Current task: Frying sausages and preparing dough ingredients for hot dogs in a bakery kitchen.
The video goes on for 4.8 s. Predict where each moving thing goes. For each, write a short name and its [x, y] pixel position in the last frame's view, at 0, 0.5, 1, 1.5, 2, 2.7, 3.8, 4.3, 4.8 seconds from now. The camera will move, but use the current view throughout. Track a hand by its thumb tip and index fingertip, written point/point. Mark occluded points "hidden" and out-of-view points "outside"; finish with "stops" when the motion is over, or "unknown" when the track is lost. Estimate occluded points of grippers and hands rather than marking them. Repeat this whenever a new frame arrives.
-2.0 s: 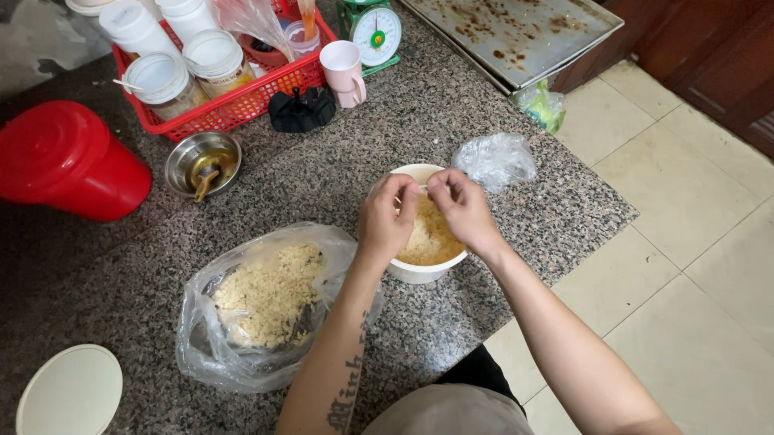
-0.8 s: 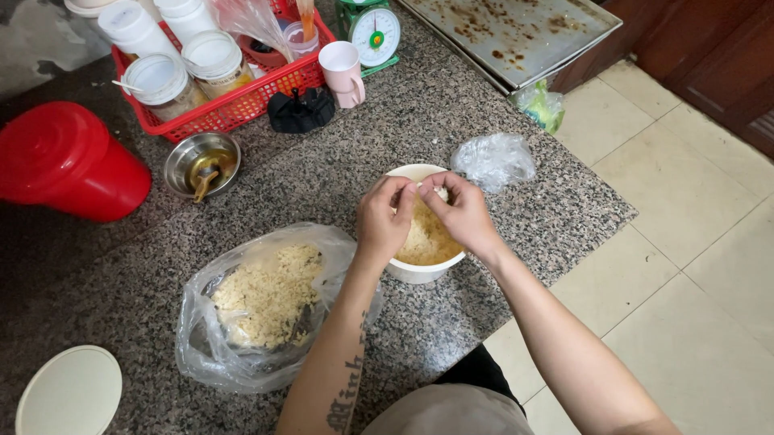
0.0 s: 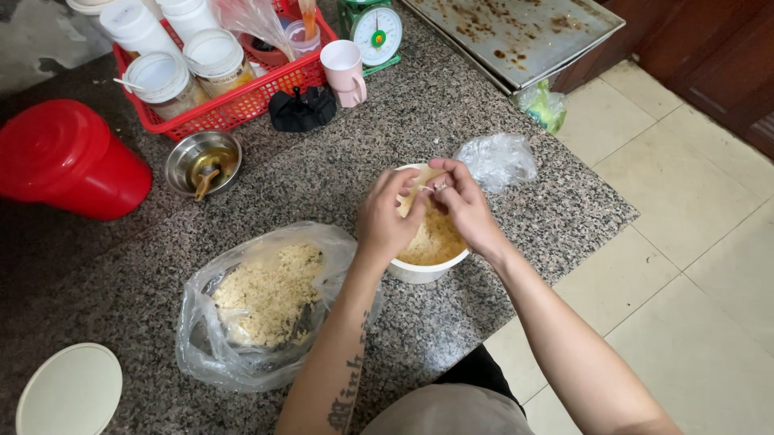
left hand: [421, 195]/[416, 176] [405, 185]/[406, 176] [412, 189]/[411, 191] [417, 195]/[418, 190] [411, 191]/[414, 191] [394, 181]/[397, 183] [413, 189]/[413, 189] [420, 193]/[418, 189] [412, 191]/[412, 190]
right hand: [439, 191]/[431, 162] [447, 180]/[442, 162] [445, 178]/[436, 165] [425, 191]/[421, 186] [421, 193]/[421, 191] [446, 170]/[437, 177] [435, 180]/[431, 183] [432, 180]/[429, 184] [424, 192]/[422, 189]

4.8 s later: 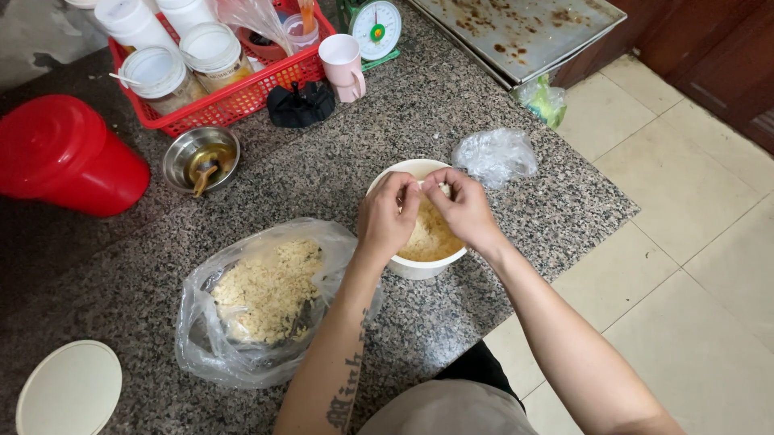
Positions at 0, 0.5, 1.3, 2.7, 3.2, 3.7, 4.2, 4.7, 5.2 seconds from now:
left hand: [414, 188]/[413, 187] [404, 180]/[406, 181] [409, 191]/[405, 177] [414, 184]/[415, 181] [401, 177]/[403, 177] [409, 181]/[409, 182] [418, 188]/[417, 187] [410, 187]/[407, 187] [408, 188]/[405, 179]
right hand: [425, 189]/[423, 186] [437, 176]/[429, 177] [437, 189]/[431, 161] [424, 193]/[420, 190] [436, 179]/[430, 181] [434, 184]/[426, 185] [426, 183]/[426, 189] [426, 185]/[424, 184] [432, 190]/[431, 166]

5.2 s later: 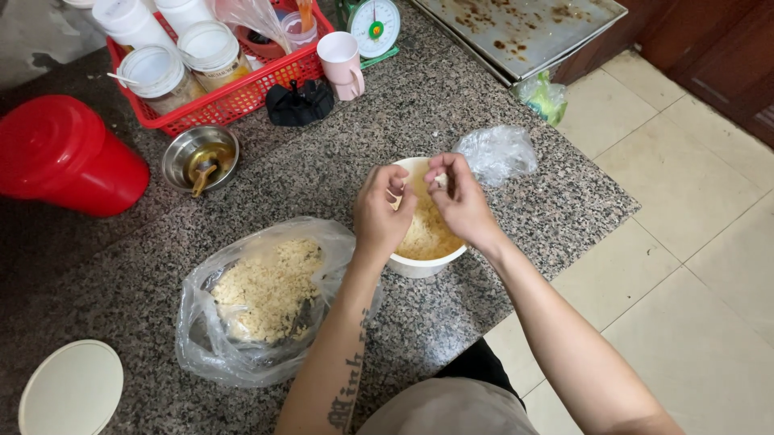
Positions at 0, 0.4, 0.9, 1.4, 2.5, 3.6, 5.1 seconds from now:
right hand: [431, 188]/[430, 164] [430, 185]/[417, 166] [422, 188]/[418, 185] [422, 184]/[420, 188] [420, 188]/[418, 185] [433, 185]/[434, 161] [431, 175]/[425, 176]

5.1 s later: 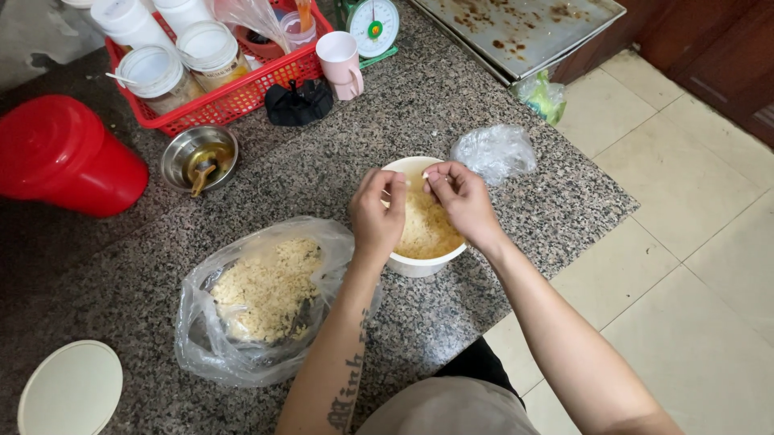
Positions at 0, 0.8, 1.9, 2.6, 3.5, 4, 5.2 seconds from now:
left hand: [402, 175]/[402, 180] [410, 181]/[411, 179] [414, 184]/[409, 182] [414, 184]/[411, 186] [384, 178]/[389, 177] [420, 191]/[420, 183] [402, 182]/[404, 183]
right hand: [430, 175]/[424, 176] [422, 189]/[416, 187] [426, 178]/[424, 185] [418, 184]/[418, 187] [441, 172]/[434, 173] [436, 186]/[428, 162] [435, 171]/[429, 175]

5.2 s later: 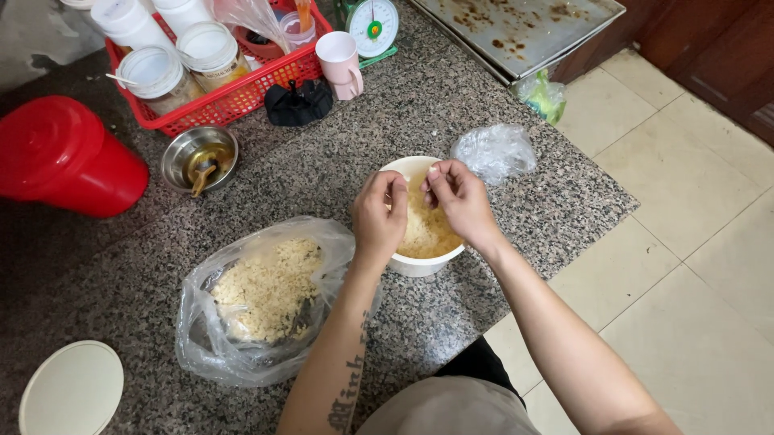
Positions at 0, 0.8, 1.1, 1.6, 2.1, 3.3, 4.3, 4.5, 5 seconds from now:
small pale piece of stringy food: [432, 172] [415, 181] [416, 180] [417, 183] [423, 176] [416, 181] hidden hidden hidden
left hand: [401, 182]/[403, 183] [405, 183]/[405, 182] [409, 187]/[408, 186] [408, 183]/[408, 184] [393, 177]/[394, 177] [408, 184]/[408, 182] [394, 178]/[395, 188] [391, 181]/[390, 174] [403, 180]/[402, 173]
right hand: [434, 171]/[428, 175] [420, 183]/[417, 186] [420, 185]/[416, 185] [426, 183]/[420, 179] [428, 181]/[428, 179] [423, 177]/[419, 179] [430, 173]/[427, 181] [433, 180]/[430, 167] [439, 223]/[422, 198]

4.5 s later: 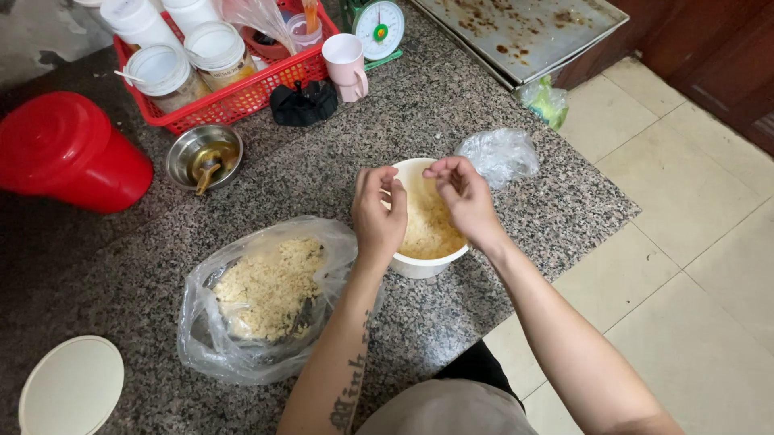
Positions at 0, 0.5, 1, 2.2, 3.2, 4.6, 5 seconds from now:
left hand: [396, 182]/[395, 174] [408, 181]/[407, 174] [461, 184]/[463, 191] outside outside outside outside
right hand: [438, 182]/[435, 169] [443, 225]/[426, 199] [679, 152]/[669, 178] outside outside outside outside

